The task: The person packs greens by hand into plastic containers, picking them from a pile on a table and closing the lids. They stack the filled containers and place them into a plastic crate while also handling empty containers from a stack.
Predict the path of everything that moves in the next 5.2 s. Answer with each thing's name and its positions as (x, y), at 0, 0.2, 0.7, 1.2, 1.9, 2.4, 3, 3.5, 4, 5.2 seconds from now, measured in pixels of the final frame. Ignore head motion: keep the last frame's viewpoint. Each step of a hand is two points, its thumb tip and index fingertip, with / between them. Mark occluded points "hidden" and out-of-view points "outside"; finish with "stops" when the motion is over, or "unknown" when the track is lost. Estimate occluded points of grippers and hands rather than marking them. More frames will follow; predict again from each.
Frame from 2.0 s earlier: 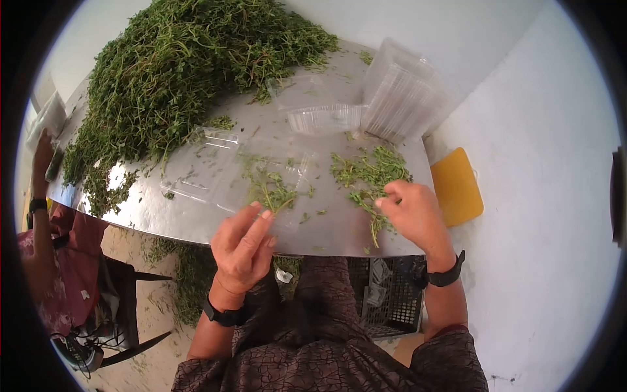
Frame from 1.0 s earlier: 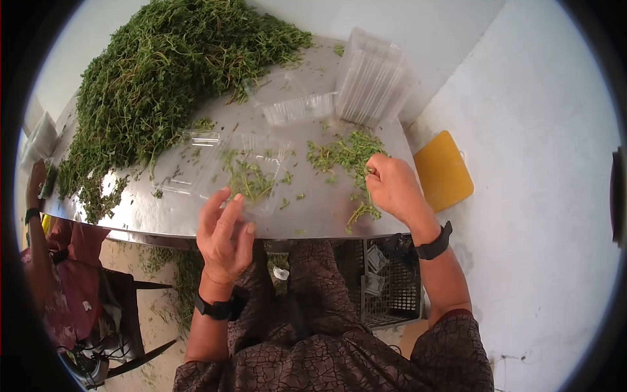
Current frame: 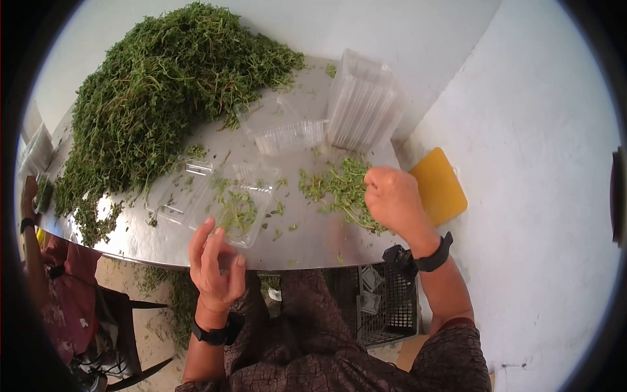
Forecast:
open clear clamshell container with greens: (213, 196) (212, 195) (218, 203) (221, 204) (219, 203) (219, 204) (212, 205) (210, 205) (213, 204) (228, 202)
small bunch of green sprigs: hidden hidden hidden hidden hidden (357, 194) (354, 190) (287, 176) (248, 213) (248, 211)
left hand: (232, 254)/(216, 228) (231, 254)/(217, 229) (235, 258)/(233, 238) (236, 258)/(231, 236) (237, 259)/(231, 238) (238, 259)/(232, 239) (242, 259)/(236, 240) (245, 264)/(240, 241) (243, 263)/(236, 241) (237, 256)/(224, 233)
right hand: (372, 189)/(372, 189) (374, 173)/(375, 171) (371, 175)/(370, 174) (359, 217)/(365, 206) (374, 184)/(377, 185) (373, 193)/(373, 188) (374, 192)/(372, 189) (299, 168)/(295, 164) (288, 238)/(287, 222) (394, 207)/(394, 195)

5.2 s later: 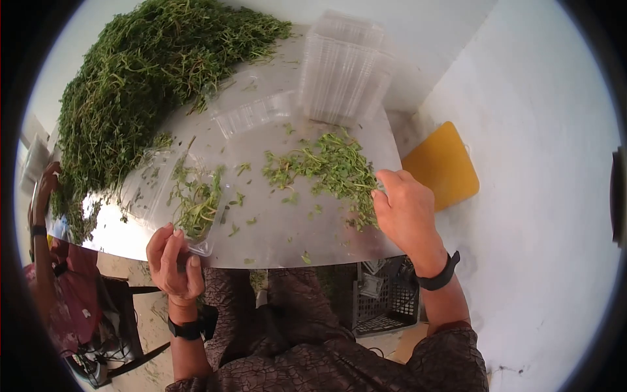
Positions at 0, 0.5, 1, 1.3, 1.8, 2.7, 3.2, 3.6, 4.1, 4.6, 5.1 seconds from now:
open clear clamshell container with greens: (178, 196) (174, 199) (173, 197) (172, 199) (166, 198) (163, 198) (167, 198) (166, 195) (162, 200) (164, 196) (167, 196)
empty clear clamshell container: (255, 102) (255, 102) (255, 102) (255, 102) (255, 102) (255, 102) (255, 102) (255, 102) (250, 101) (261, 54) (264, 54)
small bunch of green sprigs: (348, 171) (348, 171) (314, 164) (319, 166) (296, 166) (242, 158) (208, 206) (208, 207) (208, 202) (210, 203) (214, 205)
left hand: (190, 254)/(176, 230) (194, 255)/(178, 233) (199, 258)/(183, 236) (199, 258)/(183, 236) (201, 258)/(183, 236) (201, 260)/(182, 237) (202, 261)/(179, 239) (204, 261)/(179, 238) (199, 254)/(183, 238) (198, 254)/(184, 239) (205, 258)/(187, 242)
right hand: (378, 195)/(379, 180) (376, 167)/(379, 170) (317, 157)/(323, 154) (324, 156)/(327, 155) (280, 172)/(301, 166) (204, 160)/(211, 164) (242, 198)/(244, 196) (249, 177)/(249, 152) (248, 137)/(251, 118) (244, 84)/(254, 76) (253, 77)/(255, 75)

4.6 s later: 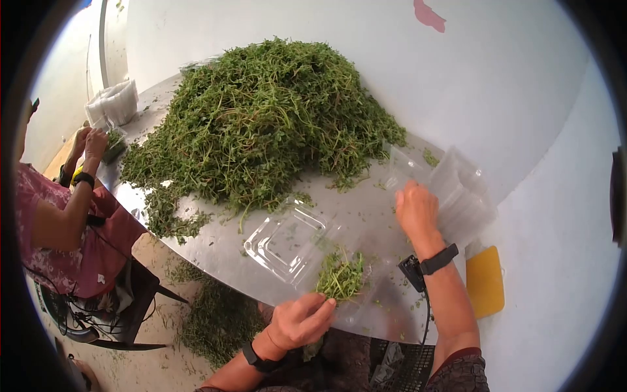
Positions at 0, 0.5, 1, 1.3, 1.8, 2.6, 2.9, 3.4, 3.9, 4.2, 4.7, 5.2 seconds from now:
open clear clamshell container with greens: (315, 258) (314, 259) (313, 262) (312, 263) (309, 261) (312, 260) (310, 261) (286, 246) (304, 232) (303, 237) (303, 246) (303, 244)
small bunch of green sprigs: (341, 275) (341, 277) (340, 279) (341, 281) (339, 282) (338, 280) (335, 278) (309, 256) (328, 252) stops
large clump of leafy greens: hidden hidden hidden (328, 145) (325, 150) (341, 194) (371, 222) (411, 259) (418, 261) stops
left hand: (325, 313)/(333, 301) (329, 317)/(334, 304) (333, 321)/(336, 307) (334, 322)/(336, 308) (335, 320)/(334, 309) (328, 318)/(329, 307) (324, 316)/(328, 305) (307, 296)/(317, 283) (324, 297)/(340, 282) (320, 295)/(332, 277) (326, 295)/(336, 282) (326, 300)/(331, 288)
right hand: (397, 195)/(407, 193) (393, 185)/(394, 184) (353, 164)/(367, 142) (331, 164)/(345, 126) (332, 157)/(332, 138) (372, 209)/(366, 197) (404, 244)/(398, 229) (448, 277)/(439, 257) (446, 287)/(450, 259) (435, 286)/(440, 260) (403, 252)/(401, 235) (398, 233)/(392, 226)

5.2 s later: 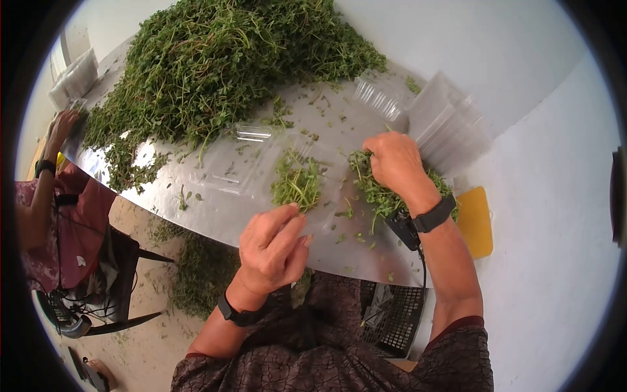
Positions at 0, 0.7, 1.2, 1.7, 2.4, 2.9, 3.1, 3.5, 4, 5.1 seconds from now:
open clear clamshell container with greens: (267, 171) (273, 166) (273, 164) (273, 164) (273, 164) (273, 164) (273, 164) (273, 164) (273, 164) (283, 171)
handful of leafy stems: (370, 162) (418, 149) (388, 196) (341, 284) (344, 293) (331, 294) (324, 292) (306, 271) (267, 199) (304, 199)
left hand: (298, 236)/(301, 220) (296, 232)/(294, 215) (337, 285)/(318, 214) (336, 293)/(352, 278) (333, 304)/(351, 291) (339, 308)/(344, 303) (334, 308)/(338, 305) (309, 283)/(319, 281) (286, 211)/(297, 206) (302, 245)/(315, 228)
right hand: (379, 157)/(372, 149) (431, 143)/(425, 130) (406, 194)/(401, 182) (354, 287)/(355, 275) (362, 287)/(355, 278) (344, 297)/(341, 285) (338, 293)/(340, 280) (330, 275)/(328, 256) (347, 227)/(339, 212) (351, 238)/(350, 226)

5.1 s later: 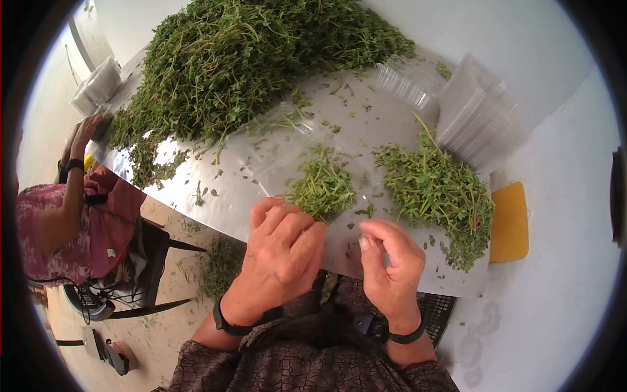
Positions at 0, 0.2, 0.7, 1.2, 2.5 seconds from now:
open clear clamshell container with greens: (299, 165) (316, 181) (319, 181) (322, 182) (328, 182)
handful of leafy stems: (315, 196) (315, 216) (320, 207) (326, 213) (330, 219)
left hand: (313, 245)/(323, 228) (297, 260)/(305, 247) (310, 261)/(321, 234) (311, 262)/(314, 239) (306, 266)/(300, 243)
right hand: (365, 239)/(364, 227) (359, 247)/(361, 221) (328, 251)/(335, 218) (345, 233)/(353, 201) (471, 210)/(478, 212)

